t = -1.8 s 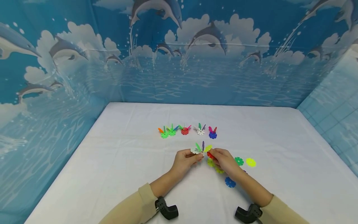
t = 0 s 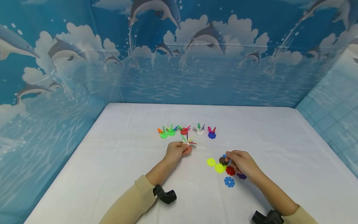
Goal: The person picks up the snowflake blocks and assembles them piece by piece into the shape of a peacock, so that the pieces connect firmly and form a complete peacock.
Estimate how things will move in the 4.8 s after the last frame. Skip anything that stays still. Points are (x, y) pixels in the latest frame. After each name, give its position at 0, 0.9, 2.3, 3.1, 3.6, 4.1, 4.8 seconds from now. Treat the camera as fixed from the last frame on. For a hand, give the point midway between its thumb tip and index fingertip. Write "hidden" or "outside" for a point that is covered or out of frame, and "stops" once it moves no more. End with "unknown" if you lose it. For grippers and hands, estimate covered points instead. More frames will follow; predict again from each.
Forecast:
yellow snowflake block: (211, 162) (211, 162) (207, 160) (204, 161) (203, 160) (205, 163) (203, 158)
yellow snowflake block: (249, 162) (249, 162) (253, 160) (214, 159) (208, 161) (210, 163) (207, 156)
left hand: (194, 146) (201, 153) (212, 159) (210, 162) (209, 163) (212, 165) (209, 161)
right hand: (231, 157) (248, 157) (255, 163) (219, 159) (215, 159) (216, 160) (247, 163)

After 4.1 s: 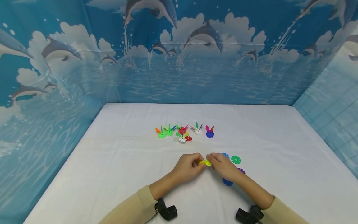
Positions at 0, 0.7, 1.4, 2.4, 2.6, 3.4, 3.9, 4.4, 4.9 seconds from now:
yellow snowflake block: (202, 162) (201, 158) (198, 155) (202, 158) (202, 158) (201, 160) (203, 160) (202, 157) (200, 154)
yellow snowflake block: (208, 163) (204, 155) (197, 149) (201, 155) (200, 153) (198, 156) (200, 156) (197, 153) (194, 150)
purple snowflake block: (241, 171) (241, 171) (241, 171) (212, 158) (209, 159) (205, 162) (208, 161) (207, 152) (204, 148)
left hand: (210, 164) (207, 161) (204, 158) (207, 160) (207, 161) (205, 164) (207, 165) (206, 160) (205, 156)
right hand: (214, 159) (245, 161) (245, 171) (217, 157) (214, 157) (212, 157) (215, 158) (230, 151) (240, 159)

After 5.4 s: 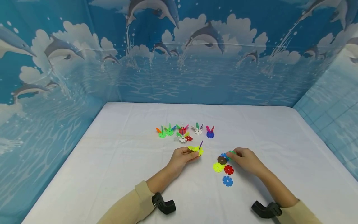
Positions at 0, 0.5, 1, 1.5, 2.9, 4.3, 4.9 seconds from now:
yellow snowflake block: (200, 151) (199, 150) (199, 149) (200, 149) hidden (199, 159) (199, 159)
yellow snowflake block: (192, 148) (192, 149) (191, 150) (191, 150) (197, 164) (200, 165) (200, 165)
green snowflake block: (233, 153) (206, 156) (203, 154) (201, 153) stops
brown snowflake block: (222, 160) (222, 160) (222, 160) (222, 160) hidden (211, 155) (206, 156)
right hand: (234, 158) (210, 156) (207, 152) (207, 152) (217, 152) (216, 156) (210, 154)

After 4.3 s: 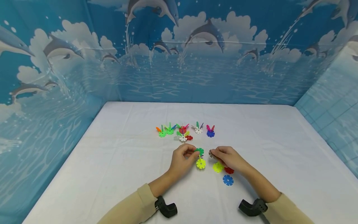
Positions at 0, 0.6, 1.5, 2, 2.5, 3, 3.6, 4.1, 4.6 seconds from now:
yellow snowflake block: (200, 157) (200, 158) (201, 159) (201, 160) (177, 152) (169, 151) stops
yellow snowflake block: (201, 164) (200, 163) (201, 166) (201, 166) (178, 158) (171, 157) stops
green snowflake block: (200, 152) (200, 153) (200, 155) (201, 153) (176, 142) (167, 142) stops
brown snowflake block: (212, 154) (207, 154) (204, 157) (206, 155) (180, 145) (175, 145) (169, 145) stops
yellow snowflake block: (218, 167) (218, 167) (218, 167) (218, 167) (218, 167) (218, 167) (218, 167) (217, 165) (208, 162)
left hand: (204, 152) (204, 154) (203, 157) (205, 156) (181, 145) (174, 142) (210, 158) (224, 167) (216, 165)
right hand: (217, 154) (211, 153) (210, 153) (211, 152) (225, 151) (233, 149) (233, 151) (231, 156) (231, 157)

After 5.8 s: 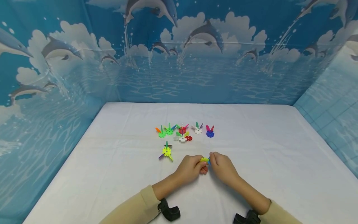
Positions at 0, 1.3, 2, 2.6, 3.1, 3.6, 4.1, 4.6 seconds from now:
blue snowflake block: (209, 161) (209, 154) (202, 148) (203, 150) (200, 154) (203, 156) (203, 157) (198, 150)
red snowflake block: hidden (229, 170) (224, 157) (210, 157) (206, 159) (211, 161) (213, 159) (207, 148)
left hand: (212, 166) (210, 160) (207, 156) (210, 159) (210, 162) (211, 163) (211, 162) (208, 157)
right hand: (218, 159) (232, 166) (225, 161) (216, 155) (215, 156) (218, 158) (228, 160) (231, 179)

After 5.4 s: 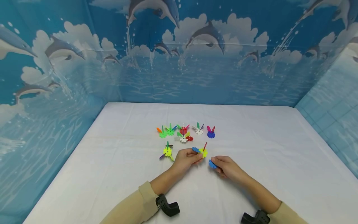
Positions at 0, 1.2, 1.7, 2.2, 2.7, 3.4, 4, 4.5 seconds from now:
yellow snowflake block: (204, 152) (202, 150) (205, 151) (204, 155) (203, 160) (206, 162) stops
blue snowflake block: (196, 150) (193, 152) (200, 155) (203, 166) (205, 167) (206, 169) stops
red snowflake block: (205, 146) (198, 145) (200, 147) (196, 159) (201, 160) (207, 161) hidden hidden
blue snowflake block: (213, 164) (205, 154) (211, 153) (205, 156) (203, 153) (206, 156) stops
yellow snowflake block: (222, 166) (222, 166) (222, 166) (222, 166) (223, 165) (214, 157) (211, 157) (211, 158)
right hand: (219, 164) (212, 153) (216, 153) (222, 157) (227, 168) (219, 157) stops

